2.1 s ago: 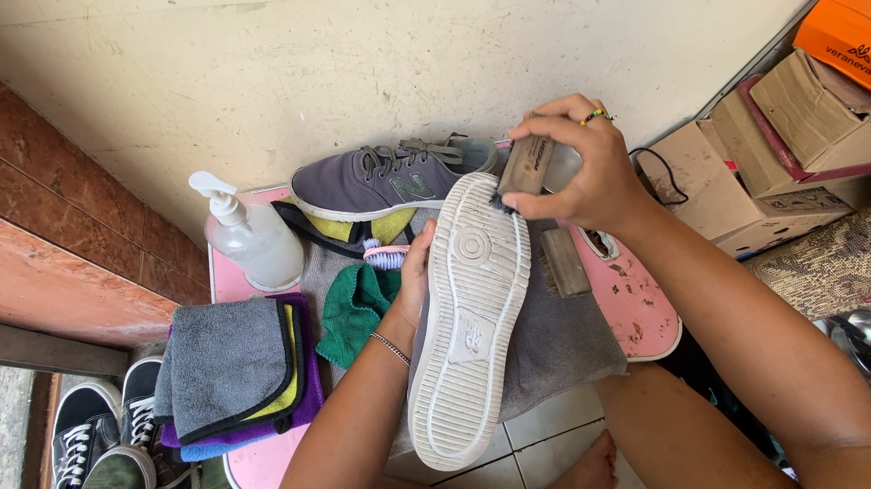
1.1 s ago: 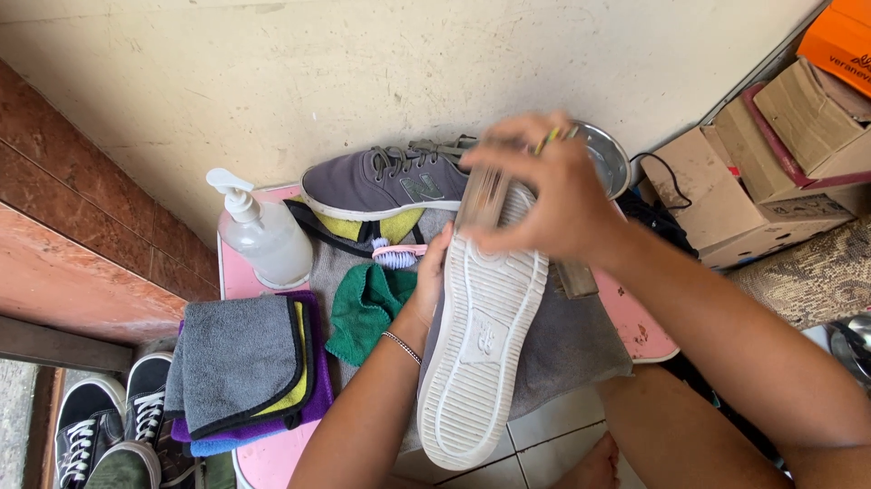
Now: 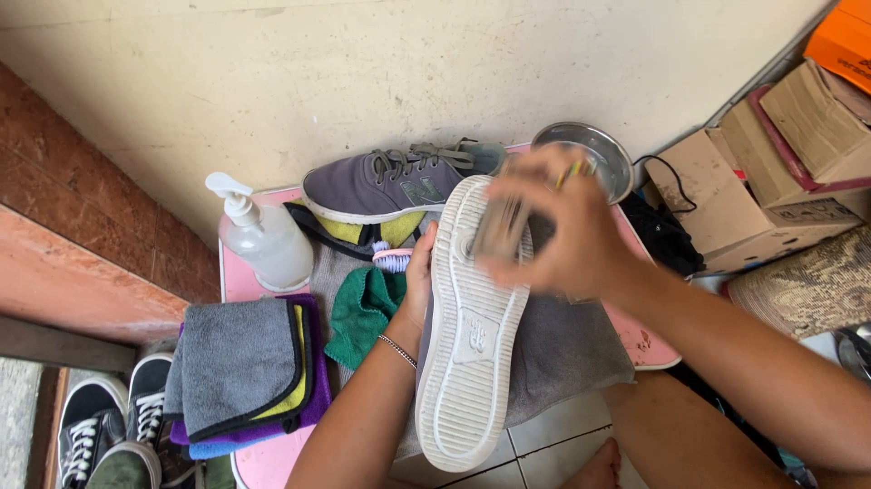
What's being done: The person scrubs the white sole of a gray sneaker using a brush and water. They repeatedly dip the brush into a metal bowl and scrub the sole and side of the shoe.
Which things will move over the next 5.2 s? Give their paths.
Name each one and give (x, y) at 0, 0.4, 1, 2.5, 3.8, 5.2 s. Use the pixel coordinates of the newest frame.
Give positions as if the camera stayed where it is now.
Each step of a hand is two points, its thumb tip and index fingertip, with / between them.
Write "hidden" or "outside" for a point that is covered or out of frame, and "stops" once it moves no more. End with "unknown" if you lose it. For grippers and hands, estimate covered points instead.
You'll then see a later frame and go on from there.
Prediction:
wooden brush with black bristles: (501, 227) (536, 324) (584, 164) (533, 168) (466, 327) (468, 322)
left hand: (435, 225)/(469, 228) (420, 224)/(461, 219) (407, 229)/(443, 212) (437, 226)/(475, 217) (449, 223)/(488, 249) (444, 220)/(494, 225)
right hand: (480, 261)/(488, 191) (531, 380)/(511, 294) (566, 164)/(608, 156) (517, 212)/(536, 128) (465, 382)/(438, 303) (462, 375)/(444, 303)

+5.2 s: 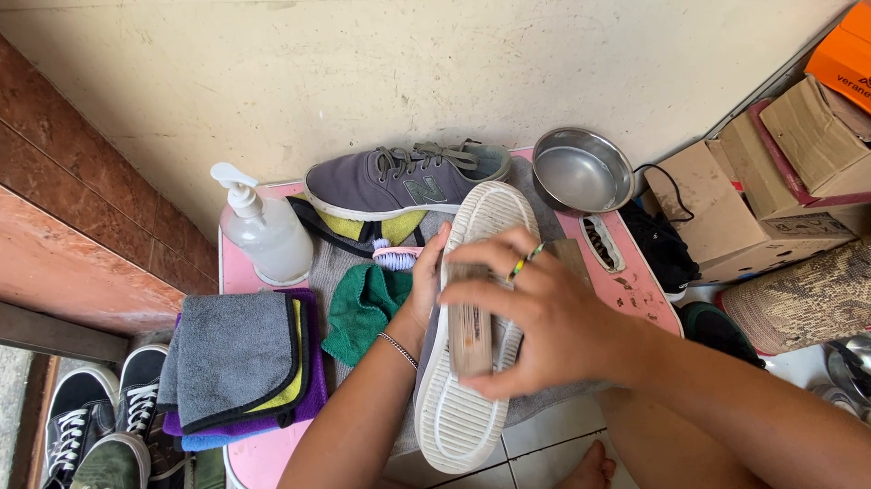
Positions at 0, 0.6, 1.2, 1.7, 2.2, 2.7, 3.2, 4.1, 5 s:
wooden brush with black bristles: (470, 323) (451, 416) (453, 352) (505, 197) (497, 239) (520, 367) (510, 246) (465, 353) (472, 331)
left hand: (447, 222)/(496, 228) (431, 221)/(486, 223) (439, 223)/(490, 232) (453, 225)/(479, 229) (457, 229)/(488, 226) (442, 223)/(480, 228) (448, 227)/(478, 228) (449, 224)/(494, 232) (450, 226)/(500, 230)
right hand: (461, 376)/(446, 303) (445, 476)/(430, 393) (444, 397)/(422, 330) (483, 229)/(496, 164) (489, 281)/(483, 213) (521, 425)/(494, 357) (497, 299)/(504, 204) (460, 409)/(435, 333) (464, 374)/(441, 307)

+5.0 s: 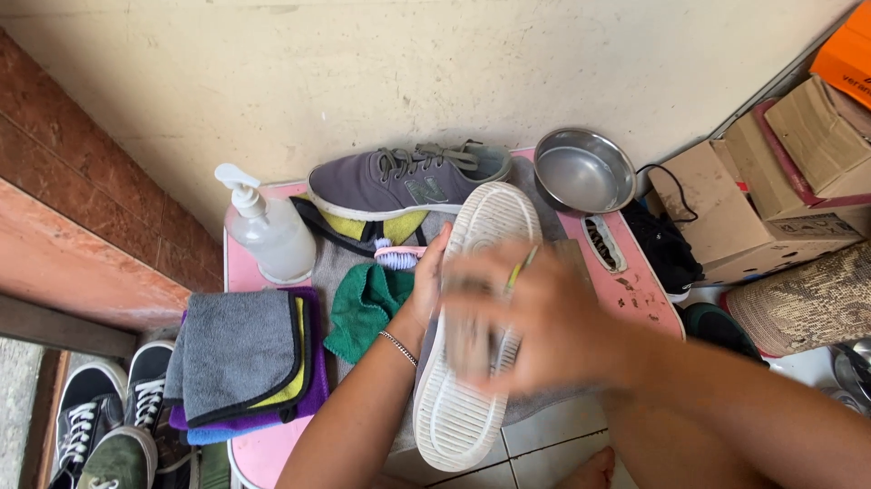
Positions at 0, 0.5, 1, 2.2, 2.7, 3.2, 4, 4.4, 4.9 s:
wooden brush with black bristles: (468, 330) (462, 353) (519, 210) (463, 296) (477, 366) (502, 306) (521, 182) (593, 133) (585, 167)
left hand: (449, 226)/(499, 230) (446, 223)/(499, 232) (443, 221)/(480, 237) (441, 220)/(483, 239) (441, 221)/(492, 220) (441, 220)/(484, 230) (443, 218)/(481, 218) (440, 223)/(478, 222) (442, 226)/(473, 226)
right hand: (460, 373)/(437, 306) (455, 407)/(431, 331) (507, 249)/(509, 178) (456, 344)/(434, 272) (478, 421)/(441, 356) (495, 351)/(486, 275) (510, 219)/(515, 150) (566, 147)/(610, 107) (556, 174)/(597, 160)

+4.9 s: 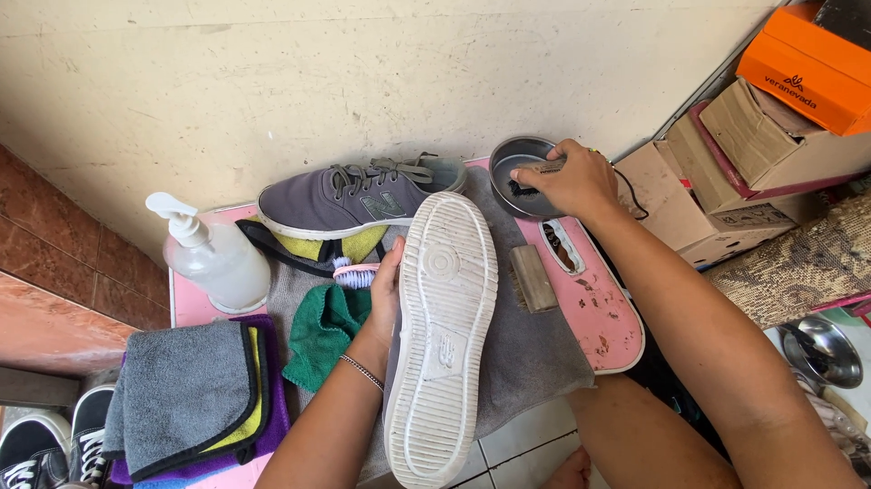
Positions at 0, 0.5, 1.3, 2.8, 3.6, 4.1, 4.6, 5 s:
wooden brush with black bristles: (539, 173) (539, 178) (550, 160) (490, 193) (450, 246) (414, 292) (432, 347) (460, 306)
left hand: (403, 240)/(436, 237) (400, 244)/(430, 241) (403, 240)/(436, 235) (408, 235)/(449, 232) (402, 238)/(448, 229) (400, 232)/(440, 227) (400, 235)/(453, 230) (389, 231)/(435, 234)
right hand: (512, 181)/(551, 166) (515, 187)/(551, 168) (525, 169)/(556, 141) (479, 241)/(479, 164) (434, 285)/(436, 224) (400, 331)/(399, 260) (435, 394)/(404, 334) (454, 352)/(445, 283)

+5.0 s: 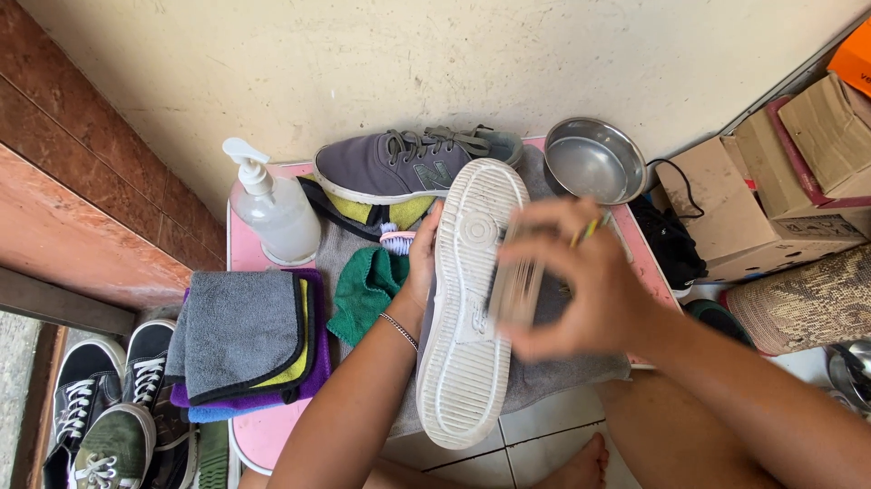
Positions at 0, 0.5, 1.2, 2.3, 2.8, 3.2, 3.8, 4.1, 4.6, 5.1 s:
wooden brush with black bristles: (514, 283) (529, 303) (511, 211) (472, 317) (485, 327) (508, 169) (507, 218) (507, 263) (599, 138) (592, 157)
left hand: (441, 203)/(486, 211) (445, 206)/(490, 222) (451, 211)/(484, 220) (454, 205)/(508, 225) (449, 207)/(504, 210) (456, 212)/(488, 218) (453, 209)/(490, 215) (459, 210)/(490, 220) (455, 210)/(489, 211) (459, 211)/(490, 211)
right hand: (502, 328)/(502, 257) (518, 357)/(514, 290) (501, 254)/(494, 183) (472, 377)/(444, 299) (476, 371)/(445, 295) (482, 216)/(489, 139) (485, 255)/(494, 177) (494, 299)/(475, 232) (569, 145)/(610, 127) (566, 164)/(606, 149)

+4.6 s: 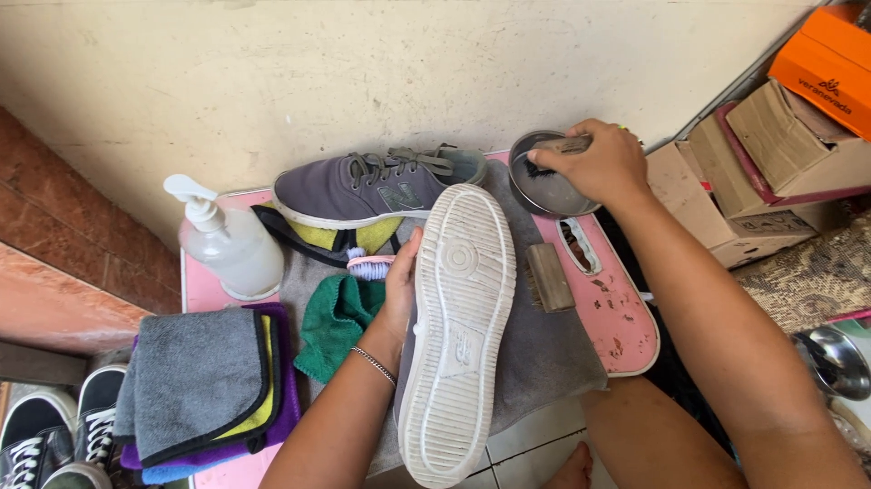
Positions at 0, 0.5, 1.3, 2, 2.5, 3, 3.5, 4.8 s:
gray sneaker with white sole: (456, 333) (456, 333) (457, 334) (451, 327) (446, 296) (451, 298) (445, 295) (457, 267)
wooden brush with black bristles: (559, 151) (554, 168) (575, 154) (472, 285) (433, 335) (455, 347) (455, 289) (472, 207)
left hand: (422, 230)/(457, 229) (425, 231)/(457, 228) (420, 232)/(461, 234) (420, 227)/(455, 229) (385, 211)/(451, 204) (403, 210)/(450, 211) (396, 208)/(451, 209) (400, 241)/(424, 218)
right hand: (530, 159)/(569, 139) (530, 177)/(568, 159) (552, 163)/(573, 133) (459, 314)/(452, 247) (436, 390)/(399, 324) (456, 403)/(422, 334) (455, 337)/(430, 269) (473, 261)/(476, 173)

